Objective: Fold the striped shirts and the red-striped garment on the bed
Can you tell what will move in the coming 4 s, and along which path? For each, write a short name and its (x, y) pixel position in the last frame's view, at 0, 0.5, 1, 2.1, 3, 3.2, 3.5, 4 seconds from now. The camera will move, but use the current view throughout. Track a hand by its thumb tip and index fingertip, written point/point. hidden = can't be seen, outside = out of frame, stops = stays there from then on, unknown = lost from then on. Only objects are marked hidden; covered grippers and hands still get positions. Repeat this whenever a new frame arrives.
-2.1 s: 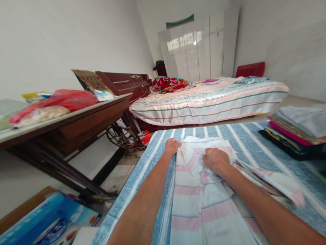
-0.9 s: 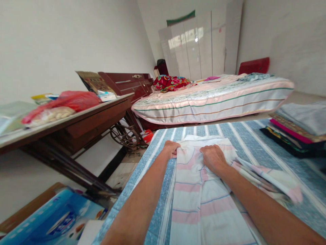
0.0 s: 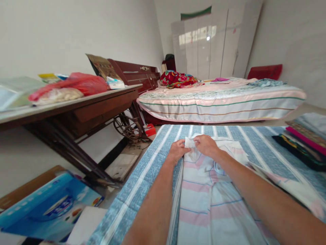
left hand: (192, 150)/(190, 141) (192, 151)/(189, 140) (192, 151)/(190, 142) (194, 149)/(189, 143) (194, 151)/(189, 150) (193, 145)/(188, 148) (192, 144)/(189, 146) (191, 147)/(190, 146)
right hand: (197, 143)/(193, 142) (187, 143)/(191, 143) (185, 143)/(190, 142) (187, 140)/(186, 142) (189, 141)/(190, 140) stops

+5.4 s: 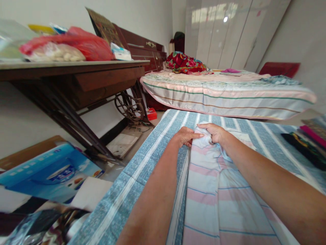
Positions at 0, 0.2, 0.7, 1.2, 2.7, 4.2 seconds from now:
left hand: (206, 137)/(197, 139) (206, 138)/(197, 140) (205, 140)/(196, 141) (204, 139)/(197, 140) (197, 136)/(192, 131) (199, 135)/(198, 135)
right hand: (196, 127)/(196, 131) (196, 127)/(195, 131) (196, 125)/(194, 130) (196, 125)/(194, 128) (194, 125)/(196, 126) (251, 158)/(250, 156)

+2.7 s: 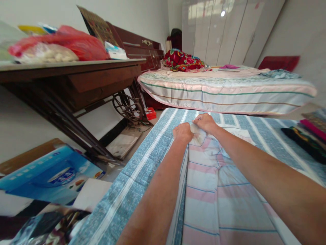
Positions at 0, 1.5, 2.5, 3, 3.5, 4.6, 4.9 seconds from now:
white shirt with pink stripes: (221, 176) (221, 171) (221, 172) (222, 172) (222, 176) (226, 183) (226, 184)
left hand: (195, 134)/(191, 129) (198, 133)/(197, 133) (202, 133)/(199, 130) (206, 133)/(200, 130) (202, 127)/(198, 128) (203, 142)/(199, 135) (202, 141)/(198, 135)
right hand: (193, 122)/(195, 124) (250, 154)/(250, 152) (263, 171)/(267, 173) (288, 164)/(283, 171) (284, 163)/(277, 171) (299, 175)/(284, 167) (312, 174)/(292, 155)

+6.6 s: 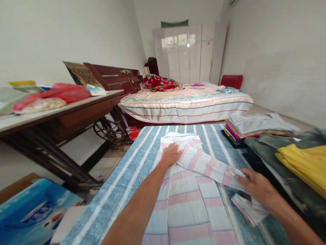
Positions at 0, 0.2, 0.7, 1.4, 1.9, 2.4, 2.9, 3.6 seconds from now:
right hand: (237, 175)/(237, 176) (240, 176)/(241, 168) (239, 189)/(233, 177) (224, 173)/(226, 174) (205, 152)/(205, 153) (202, 152)/(203, 153) (205, 151)/(204, 152) (183, 156)/(185, 150)

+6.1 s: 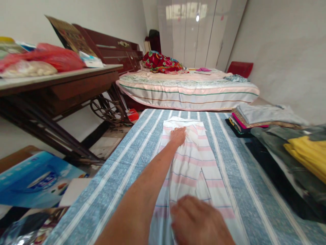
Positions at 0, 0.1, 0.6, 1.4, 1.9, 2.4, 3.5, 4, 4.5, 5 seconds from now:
white shirt with pink stripes: (187, 167) (187, 166) (188, 165) (186, 167) (189, 176) (188, 185) (189, 184) (191, 193) (188, 181) (188, 194)
left hand: (185, 133)/(186, 129) (185, 133)/(186, 129) (184, 133)/(186, 133) (194, 139)/(192, 134) (180, 159)/(176, 157) (179, 202)/(175, 205) (175, 209)/(172, 204) (182, 213)/(181, 203) unknown
right hand: (187, 205)/(182, 206) (195, 182)/(190, 183) (201, 165)/(198, 161) (191, 170)/(194, 155) stops

